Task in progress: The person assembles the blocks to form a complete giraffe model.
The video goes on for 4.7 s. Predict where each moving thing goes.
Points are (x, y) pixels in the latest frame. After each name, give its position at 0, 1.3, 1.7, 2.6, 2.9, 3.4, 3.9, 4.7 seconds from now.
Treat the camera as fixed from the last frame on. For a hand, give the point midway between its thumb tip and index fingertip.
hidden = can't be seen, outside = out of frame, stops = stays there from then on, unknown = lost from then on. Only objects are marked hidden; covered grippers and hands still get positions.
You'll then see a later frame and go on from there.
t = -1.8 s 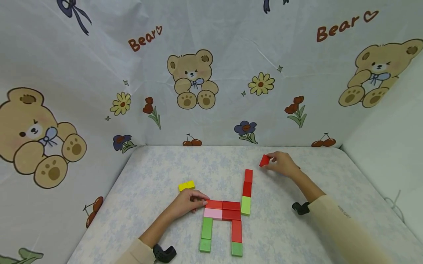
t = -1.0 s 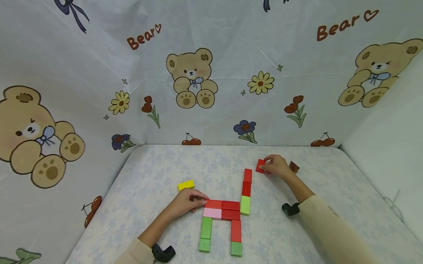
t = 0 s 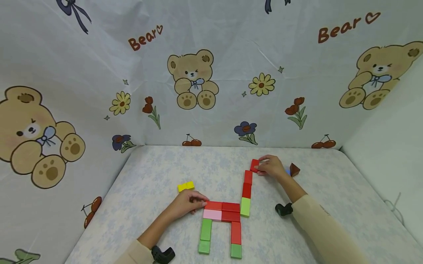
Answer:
small blue cube: (288, 172) (288, 172) (288, 172) (288, 172) (286, 173) (285, 176) (281, 176) (278, 176)
right hand: (261, 164) (258, 163) (271, 164) (286, 170) (287, 172) (287, 175) (287, 179) (283, 179)

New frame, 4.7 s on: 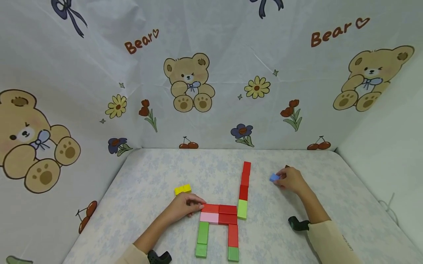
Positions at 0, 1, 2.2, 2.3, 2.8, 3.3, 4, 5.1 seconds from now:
small blue cube: (274, 177) (263, 168) (256, 161) (256, 161) (252, 159) (248, 159) stops
right hand: (280, 180) (268, 168) (262, 161) (262, 161) (259, 159) (255, 159) (255, 160) (286, 157)

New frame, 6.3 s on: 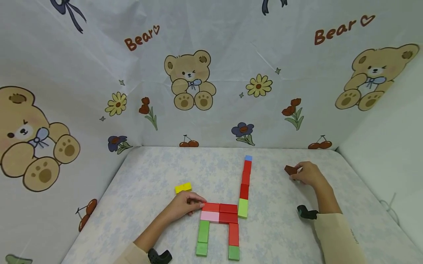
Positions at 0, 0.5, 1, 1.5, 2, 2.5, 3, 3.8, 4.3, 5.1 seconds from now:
brown wedge block: (291, 170) (286, 167) (275, 168) (273, 167) (265, 163) (260, 161) stops
right hand: (297, 174) (293, 170) (282, 170) (279, 169) (271, 165) (266, 162) (265, 161) (264, 160) (270, 163) (256, 189)

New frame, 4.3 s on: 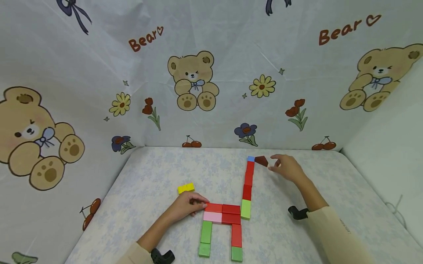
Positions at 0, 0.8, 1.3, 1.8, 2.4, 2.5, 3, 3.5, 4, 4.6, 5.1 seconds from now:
yellow block: (186, 188) (186, 188) (186, 188) (186, 188) (186, 188) (186, 188) (186, 188) (186, 189) (190, 195) (194, 203) (196, 206)
left hand: (210, 206) (210, 206) (211, 206) (210, 206) (210, 206) (209, 205) (194, 187) (191, 189) (194, 197) (198, 206) (200, 209)
right hand: (273, 164) (259, 190) (246, 210) (240, 220) stops

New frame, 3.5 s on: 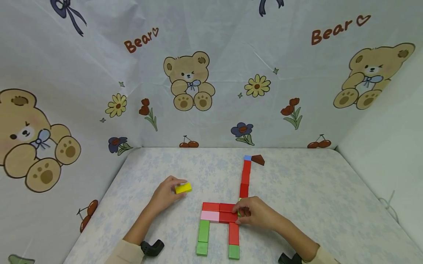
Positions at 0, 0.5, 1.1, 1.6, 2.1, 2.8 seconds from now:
yellow block: (184, 188) (187, 194) (191, 202) (193, 205) stops
left hand: (188, 189) (192, 196) (196, 205) (197, 208) stops

